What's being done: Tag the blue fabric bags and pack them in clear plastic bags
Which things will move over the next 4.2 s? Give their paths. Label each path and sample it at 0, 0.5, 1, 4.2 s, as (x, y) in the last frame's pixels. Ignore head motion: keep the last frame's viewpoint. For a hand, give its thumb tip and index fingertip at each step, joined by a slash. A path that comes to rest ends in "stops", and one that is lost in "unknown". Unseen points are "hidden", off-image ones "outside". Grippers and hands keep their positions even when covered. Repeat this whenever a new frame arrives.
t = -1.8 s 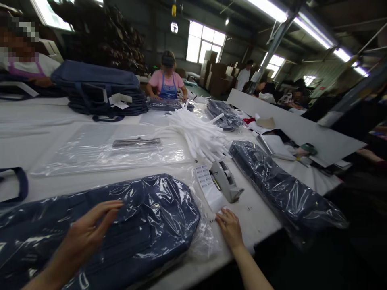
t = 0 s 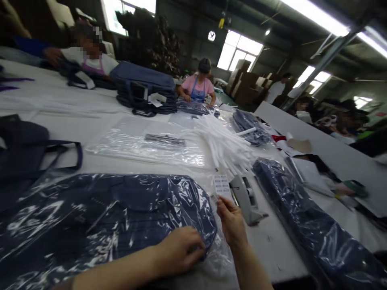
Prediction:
white barcode label sheet: (223, 192) (225, 201) stops
left hand: (202, 252)/(204, 254) (108, 225)/(114, 218) (122, 219)/(131, 207) unknown
right hand: (219, 200)/(217, 196) (130, 202)/(138, 191) (138, 204)/(140, 195) (290, 206)/(285, 204)

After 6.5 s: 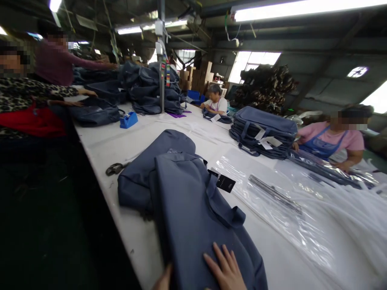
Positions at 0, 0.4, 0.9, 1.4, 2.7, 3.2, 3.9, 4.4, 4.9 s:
blue fabric bag with hang tags: (203, 226) (201, 235) (214, 221) (250, 220) (222, 289) outside outside outside outside
right hand: (208, 286)/(208, 254) (193, 289)/(191, 259) (215, 266)/(212, 244) outside outside outside outside outside outside

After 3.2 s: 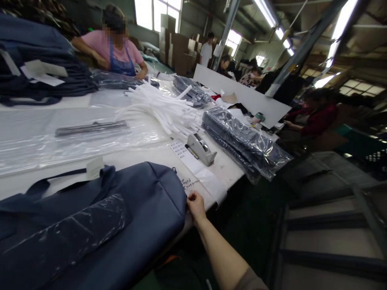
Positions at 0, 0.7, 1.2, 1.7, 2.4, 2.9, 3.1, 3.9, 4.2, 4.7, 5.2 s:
blue fabric bag with hang tags: (79, 238) (98, 217) (100, 214) (103, 216) (100, 210) (103, 207) (111, 207) (124, 201) (111, 196) (103, 203) (99, 208)
right hand: (187, 197)/(188, 195) (193, 194)/(194, 199) (184, 194)/(186, 197) (187, 203)/(190, 195) (182, 192)/(182, 185) (187, 196)/(186, 203) (187, 196)/(186, 198) (182, 186)/(183, 184) (175, 197)/(184, 185) (176, 197)/(186, 190) (178, 195)/(187, 191)

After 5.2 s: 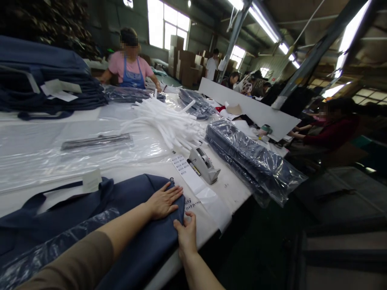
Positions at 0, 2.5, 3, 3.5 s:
blue fabric bag with hang tags: (91, 230) outside (83, 276) (103, 260)
left hand: (177, 205)/(182, 191) outside unknown
right hand: (175, 218)/(187, 213) outside unknown

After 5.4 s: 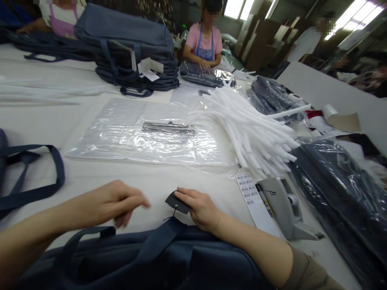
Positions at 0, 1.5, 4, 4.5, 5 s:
blue fabric bag with hang tags: (151, 262) (163, 264) (153, 265) outside (161, 269)
right hand: (189, 204)/(174, 193) (206, 199)/(196, 188) unknown

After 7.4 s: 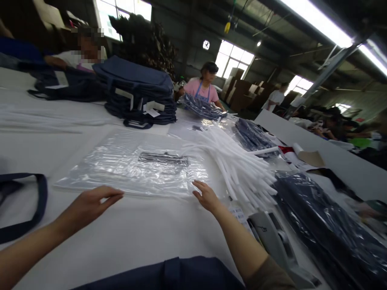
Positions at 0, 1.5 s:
clear plastic packing bag: (136, 165) (144, 191)
left hand: (120, 201)/(119, 197) (112, 176)/(108, 180)

